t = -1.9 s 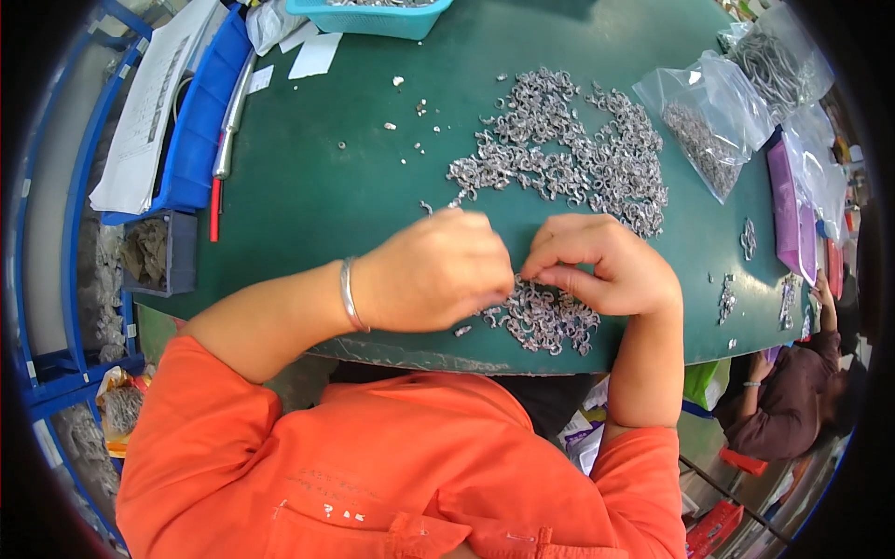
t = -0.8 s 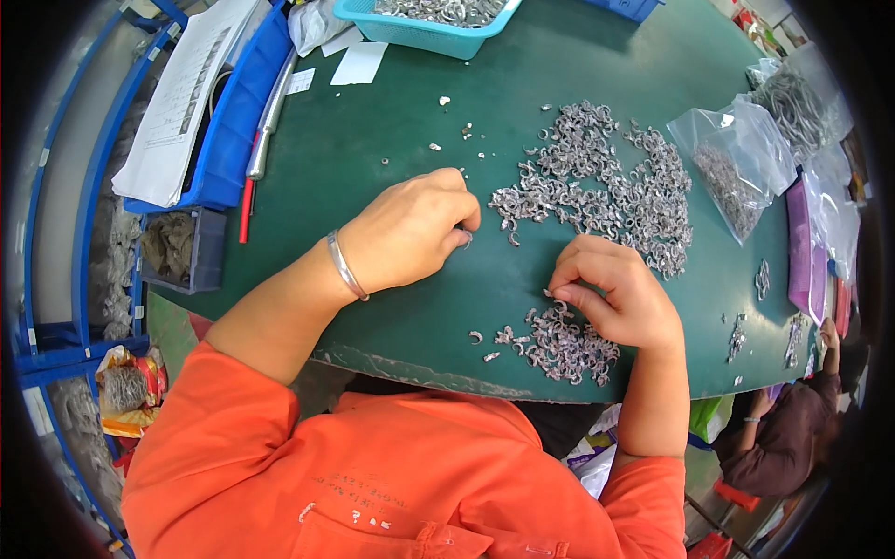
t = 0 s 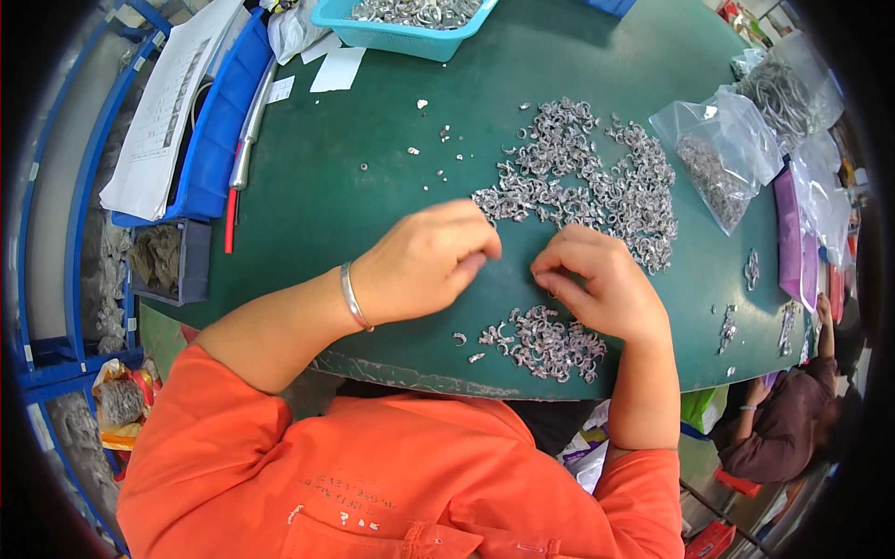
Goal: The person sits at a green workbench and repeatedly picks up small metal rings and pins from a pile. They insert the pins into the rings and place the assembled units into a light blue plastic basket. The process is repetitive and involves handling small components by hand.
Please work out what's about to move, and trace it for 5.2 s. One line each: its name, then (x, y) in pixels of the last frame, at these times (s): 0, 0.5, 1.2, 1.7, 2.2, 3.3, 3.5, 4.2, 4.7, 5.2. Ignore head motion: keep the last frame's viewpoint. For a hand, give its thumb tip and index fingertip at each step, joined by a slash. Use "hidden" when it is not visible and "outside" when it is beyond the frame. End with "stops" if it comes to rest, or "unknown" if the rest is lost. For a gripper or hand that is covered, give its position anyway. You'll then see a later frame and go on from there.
left hand: (480, 263)/(491, 260) (475, 244)/(482, 235) (474, 292)/(477, 289) (481, 259)/(485, 251) (452, 292)/(455, 286) (485, 302)/(508, 283) (507, 322)/(531, 282) (437, 70)/(441, 61) (516, 226)/(526, 215) (517, 289)/(523, 284)
right hand: (548, 285)/(541, 277) (534, 261)/(503, 231) (530, 304)/(527, 289) (522, 270)/(509, 253) (551, 254)/(528, 228) (572, 263)/(576, 258) (571, 289)/(575, 281) (571, 273)/(555, 236) (580, 266)/(582, 256) (564, 280)/(567, 270)

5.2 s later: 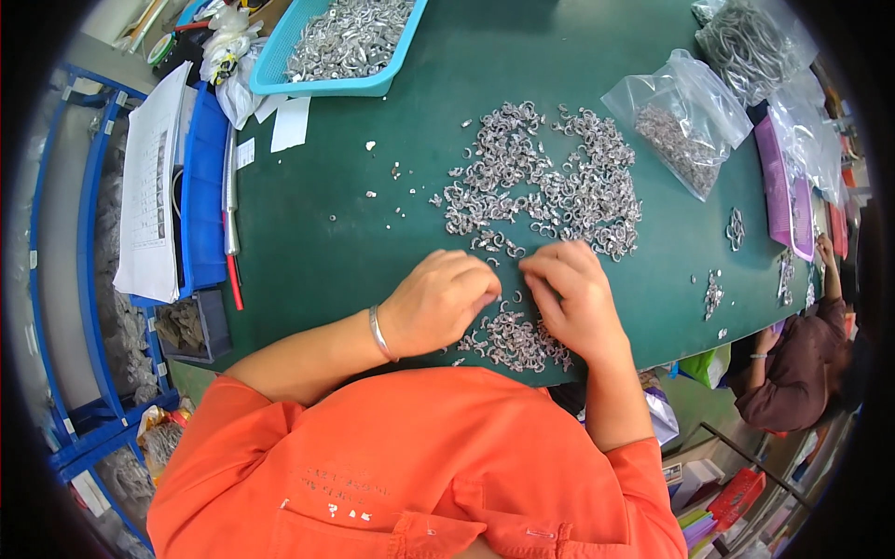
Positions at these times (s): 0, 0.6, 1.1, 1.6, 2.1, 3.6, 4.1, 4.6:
small silver C-shaped ring: hidden hidden hidden hidden hidden hidden (553, 254) (509, 275)
left hand: (486, 296)/(489, 293) (483, 275)/(489, 267) (493, 309)/(492, 298) (349, 67)/(348, 61) (471, 239)/(480, 233) (475, 277)/(478, 263) (480, 258)/(479, 246) (498, 292)/(498, 268)
right hand: (529, 280)/(529, 271) (514, 270)/(521, 266) (507, 295)/(508, 292) (519, 271)/(516, 268) (520, 249)/(517, 243) (534, 262)/(530, 255) (559, 257)/(556, 250) (519, 277)/(523, 270)

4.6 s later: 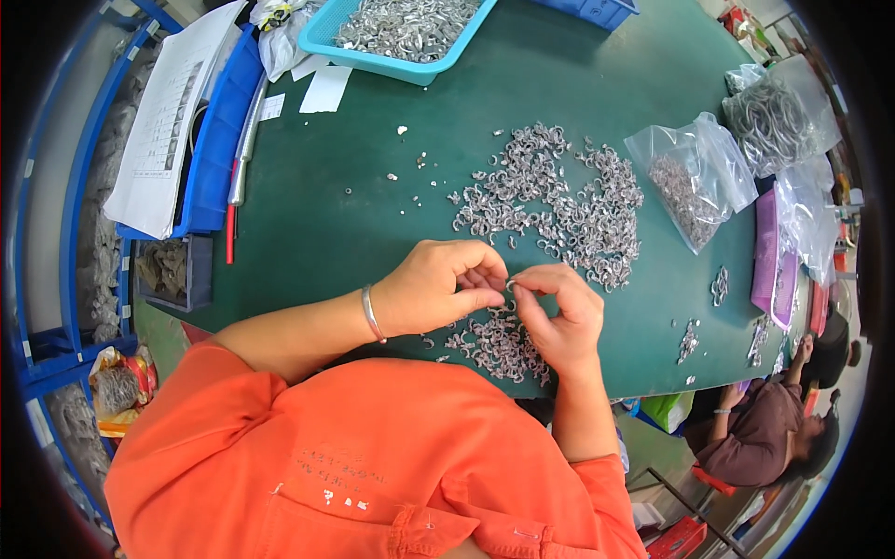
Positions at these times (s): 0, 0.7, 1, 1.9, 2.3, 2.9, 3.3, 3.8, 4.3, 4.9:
small silver C-shaped ring: (509, 284) (504, 283) (474, 230) (395, 33) hidden hidden hidden hidden hidden hidden
left hand: (494, 298)/(499, 275) (487, 278)/(494, 269) (466, 236)/(467, 223) (395, 40)/(390, 32) (446, 148)/(447, 131) (470, 258)/(480, 250) (469, 269)/(474, 264) (477, 285)/(482, 279) (458, 331)/(467, 331) (485, 283)/(494, 276)
right hand: (517, 287)/(524, 281) (515, 290)/(518, 284) (516, 256)/(520, 249) (495, 270)/(493, 260) (491, 270)/(472, 240) (531, 268)/(522, 256) (533, 279)/(535, 268) (528, 293)/(530, 284) (506, 329)/(504, 319) (506, 288)/(511, 281)

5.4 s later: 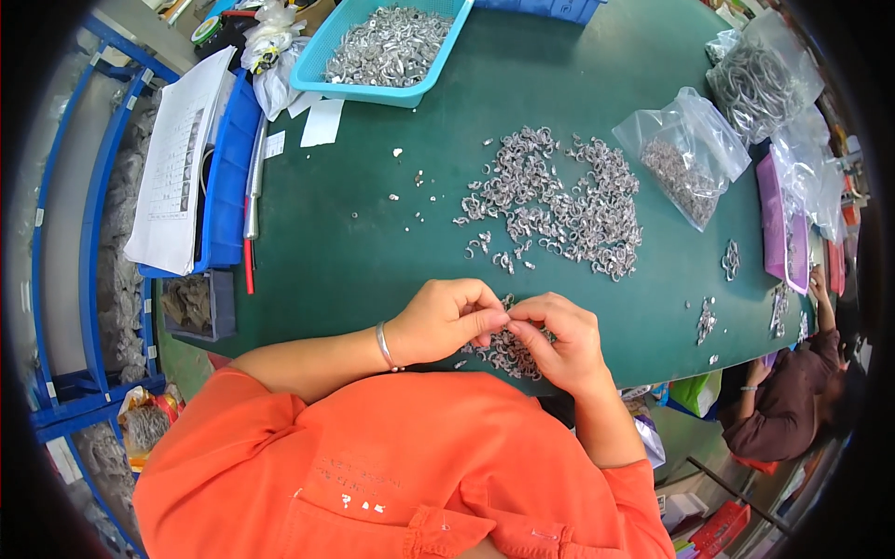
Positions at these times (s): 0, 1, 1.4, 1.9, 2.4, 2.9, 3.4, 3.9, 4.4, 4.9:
left hand: (499, 312)/(497, 318) (507, 279)/(509, 275) (492, 335)/(492, 328) (484, 271)/(486, 260) (464, 264)/(466, 259) (472, 294)/(474, 286) (498, 268)/(498, 264) (485, 280)/(488, 272) (485, 327)/(483, 324) (478, 248)/(479, 241)
right hand: (512, 322)/(513, 312) (537, 276)/(537, 267) (523, 271)/(525, 266) (527, 273)/(535, 267) (531, 269)/(534, 265) (554, 264)/(552, 257) (536, 289)/(539, 284) (529, 287)/(530, 277) (533, 261)/(536, 257) (527, 290)/(522, 284)

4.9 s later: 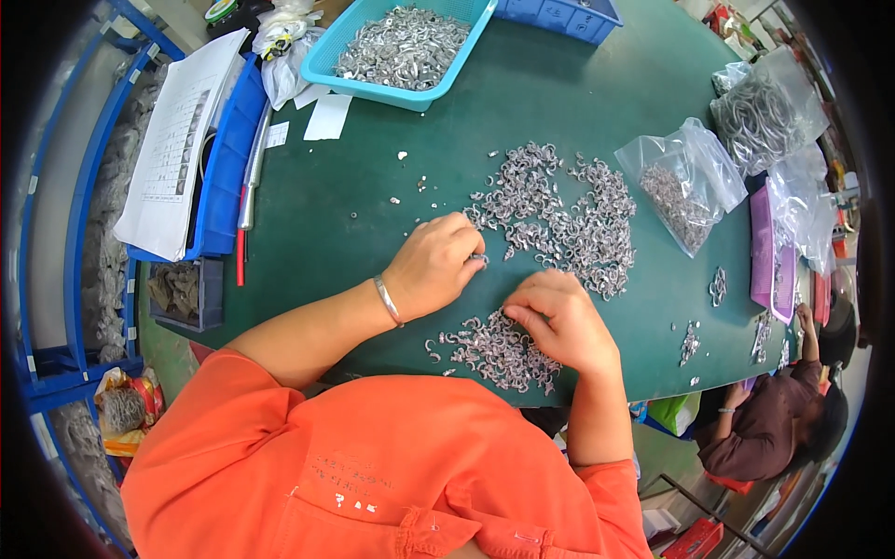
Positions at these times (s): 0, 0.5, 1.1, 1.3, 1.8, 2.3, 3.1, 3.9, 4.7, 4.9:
small silver C-shaped ring: hidden hidden hidden hidden (511, 278) (493, 280) (510, 294) (514, 301) (486, 284) (486, 287)
left hand: (475, 258)/(476, 252) (463, 265)/(473, 254) (492, 278)/(505, 275) (505, 286)/(517, 284) (501, 279)/(506, 273) (490, 281)/(500, 268) (498, 293)/(510, 283) (506, 300)/(513, 288) (476, 290)/(483, 280) (478, 291)/(485, 280)
right hand: (519, 303)/(515, 297) (547, 279)/(544, 269) (567, 291)/(565, 284) (543, 289)/(542, 280) (542, 282)/(537, 266) (535, 293)/(532, 280) (515, 295)/(514, 289) (515, 306)/(518, 296) (536, 308)/(543, 299) (523, 315)/(525, 302)

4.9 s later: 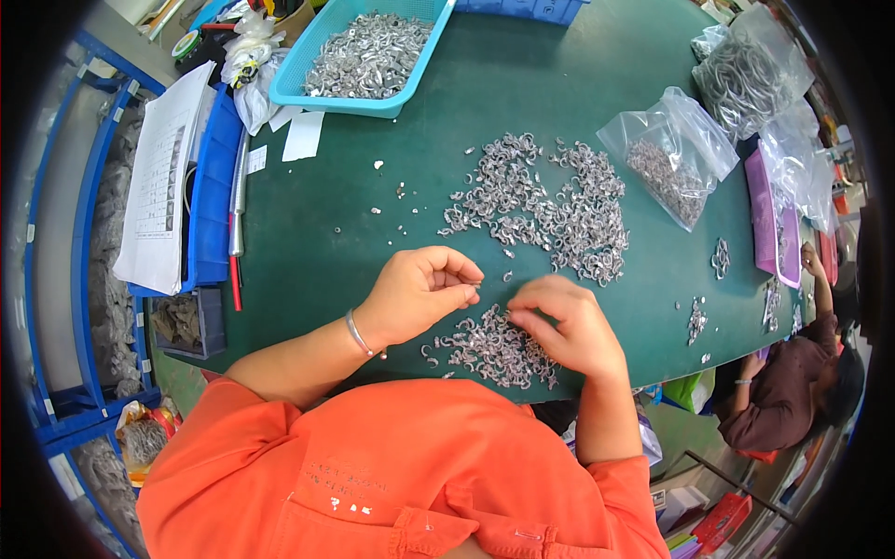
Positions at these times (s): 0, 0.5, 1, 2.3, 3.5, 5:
small silver C-shaped ring: (477, 286) (480, 281) (385, 135) hidden hidden hidden
left hand: (469, 291)/(476, 279) (469, 284)/(479, 271) (375, 133)/(375, 119) (466, 288)/(468, 279) (446, 317)/(446, 289) (483, 353)/(498, 294)
right hand: (518, 310)/(518, 297) (506, 325)/(509, 317) (499, 275)/(485, 256) (502, 296)/(494, 287) (461, 317)/(461, 295) (668, 168)/(666, 163)

